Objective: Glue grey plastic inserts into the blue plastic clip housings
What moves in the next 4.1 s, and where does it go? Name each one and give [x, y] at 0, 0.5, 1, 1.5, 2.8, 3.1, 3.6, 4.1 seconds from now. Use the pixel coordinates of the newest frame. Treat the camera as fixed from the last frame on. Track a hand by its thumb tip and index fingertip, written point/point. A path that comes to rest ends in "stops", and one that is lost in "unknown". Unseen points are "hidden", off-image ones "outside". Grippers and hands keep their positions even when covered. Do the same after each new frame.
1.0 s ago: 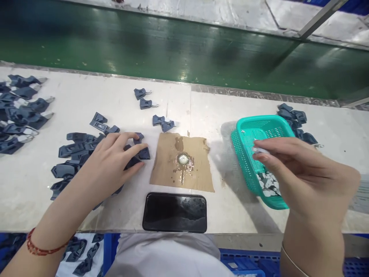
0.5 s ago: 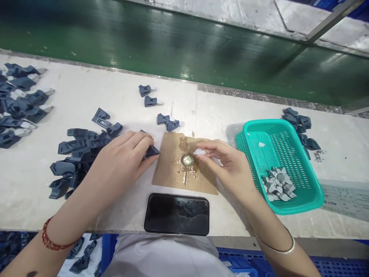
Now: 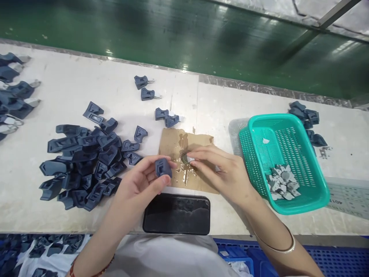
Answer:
blue plastic clip housing: [163, 168] [169, 172] [160, 174] [164, 174] [168, 179] [167, 184] [169, 187] [176, 129]
grey plastic insert: [190, 158] [196, 156] [201, 151] [198, 164] [180, 175] [182, 179] [184, 184] [189, 128]
left hand: [170, 170]/[171, 162] [173, 180]/[175, 162] [156, 174]/[166, 166] [172, 178]/[167, 168] [174, 185]/[176, 177] [172, 187]/[177, 178] [174, 190]/[179, 181] [185, 133]/[185, 125]
right hand: [193, 163]/[186, 158] [196, 158]/[195, 151] [202, 152]/[201, 145] [198, 165]/[199, 159] [180, 180]/[183, 181] [183, 182]/[180, 179] [188, 188]/[185, 187] [269, 170]/[262, 168]

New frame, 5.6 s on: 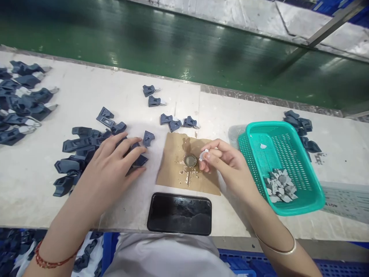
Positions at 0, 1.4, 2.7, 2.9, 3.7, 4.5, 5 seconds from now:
blue plastic clip housing: [139, 161] [172, 183] [168, 180] [173, 179] [173, 177] [181, 193] [188, 196]
grey plastic insert: [204, 155] [193, 160] [197, 160] [198, 160] [182, 171] [186, 177] [192, 179]
left hand: [143, 163]/[147, 153] [176, 183]/[182, 175] [168, 182]/[176, 178] [177, 179]/[184, 181] [176, 175]/[182, 182] [186, 180]/[194, 194] [191, 180]/[198, 197]
right hand: [202, 152]/[202, 154] [194, 159]/[196, 165] [197, 158]/[199, 163] [200, 155]/[202, 159] [184, 170]/[187, 174] [173, 212]/[176, 163] [185, 195]/[181, 174]

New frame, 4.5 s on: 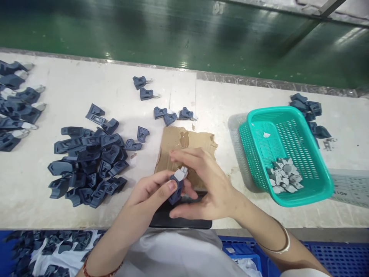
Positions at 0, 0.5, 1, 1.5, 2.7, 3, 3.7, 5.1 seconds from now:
blue plastic clip housing: [175, 192] [182, 194] [186, 188] [177, 146] [164, 124] stops
grey plastic insert: [180, 174] [185, 175] [193, 178] [187, 142] [174, 124] stops
blue plastic clip housing: [133, 145] [133, 145] [133, 145] [133, 145] [132, 149] [142, 161] [170, 171] [172, 173]
grey plastic insert: hidden hidden hidden hidden [199, 153] [194, 150] [192, 154] [179, 167]
left hand: [180, 178]/[190, 191] [185, 178]/[194, 194] [191, 183]/[198, 184] [188, 148]/[182, 142] [136, 151]/[140, 145] [142, 165]/[147, 156] [176, 175]/[180, 167] [179, 173]/[183, 174]
right hand: [167, 211]/[167, 160] [181, 193]/[174, 171] [183, 189]/[182, 166] [266, 155]/[260, 140] [196, 158]/[194, 153] [196, 152]/[188, 150] [192, 157]/[189, 155] [180, 171]/[178, 168]

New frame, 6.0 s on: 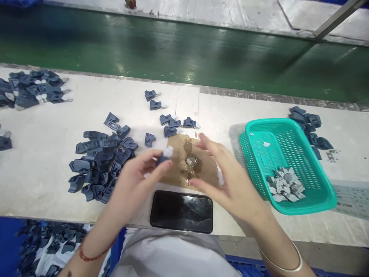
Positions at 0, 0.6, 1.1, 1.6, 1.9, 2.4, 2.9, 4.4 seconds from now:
blue plastic clip housing: [161, 160] [132, 111] stops
grey plastic insert: [168, 152] [141, 109] stops
blue plastic clip housing: [112, 119] [112, 119] [129, 131] [155, 150] [171, 166] [175, 166] [175, 169] [181, 181]
grey plastic insert: hidden hidden hidden [287, 156] [231, 151] [196, 155] [189, 160] [190, 173]
left hand: [173, 163]/[172, 163] [128, 115]/[117, 105] unknown
right hand: [189, 180]/[194, 139] [267, 171]/[264, 164] [261, 175]/[256, 173] [288, 154]/[277, 147] [230, 148]/[218, 144] [196, 151]/[196, 157] [190, 157]/[194, 165] [189, 168]/[188, 175]

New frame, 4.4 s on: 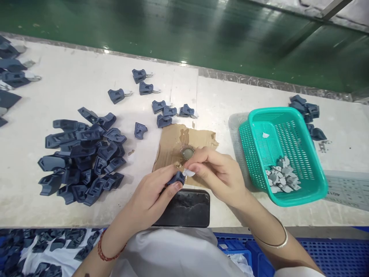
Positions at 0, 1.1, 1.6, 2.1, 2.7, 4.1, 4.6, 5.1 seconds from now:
blue plastic clip housing: [177, 179] [178, 183] [183, 165] [207, 121] [205, 124] stops
grey plastic insert: [189, 172] [181, 167] [188, 150] [216, 116] [213, 121] stops
blue plastic clip housing: [140, 130] [140, 130] [140, 130] [141, 130] [159, 164] [169, 174] [165, 167] [167, 168]
grey plastic insert: hidden hidden hidden hidden hidden [198, 148] [192, 152] [187, 153]
left hand: [180, 179]/[179, 189] [181, 175]/[193, 188] [177, 154]/[179, 152] [143, 135]/[144, 125] [163, 163]/[162, 152] [172, 177]/[164, 169] [171, 168]/[169, 158] [172, 171]/[172, 164]
right hand: [187, 165]/[187, 173] [167, 194]/[169, 157] [176, 169]/[181, 147] [197, 125]/[215, 110] [270, 164]/[263, 161] [196, 142]/[205, 153] [190, 145]/[204, 161] [186, 147]/[200, 163]

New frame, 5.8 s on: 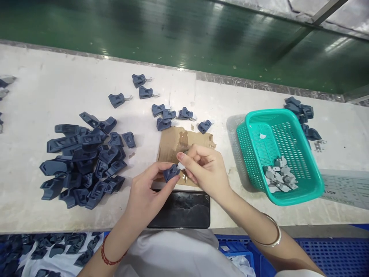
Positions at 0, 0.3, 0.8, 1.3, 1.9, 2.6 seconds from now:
blue plastic clip housing: [164, 124] [164, 124] [164, 124] [164, 124] [162, 125] [132, 102]
blue plastic clip housing: [116, 100] [116, 100] [116, 100] [116, 100] [114, 89] [115, 90]
blue plastic clip housing: [171, 173] [171, 173] [173, 173] [175, 183] hidden hidden
grey plastic insert: [181, 165] [181, 165] [182, 168] [188, 175] hidden hidden
blue clip with grey insert: [138, 80] [138, 80] [138, 80] [138, 80] [138, 80] [124, 74]
blue clip with grey insert: [146, 92] [146, 92] [146, 92] [146, 92] [146, 92] [127, 83]
blue clip with grey insert: [158, 109] [158, 109] [158, 109] [158, 109] [158, 109] [125, 95]
blue clip with grey insert: [169, 115] [169, 115] [169, 115] [169, 115] [169, 115] [135, 91]
left hand: [176, 175]/[173, 169] [176, 175]/[174, 169] [178, 177]/[178, 171] [186, 188]/[187, 177] [127, 92]/[126, 82] [123, 117]/[123, 66]
right hand: [176, 153]/[193, 170] [177, 153]/[192, 171] [180, 160]/[193, 179] [192, 171]/[181, 169] [156, 129]/[171, 94] [121, 76]/[126, 48]

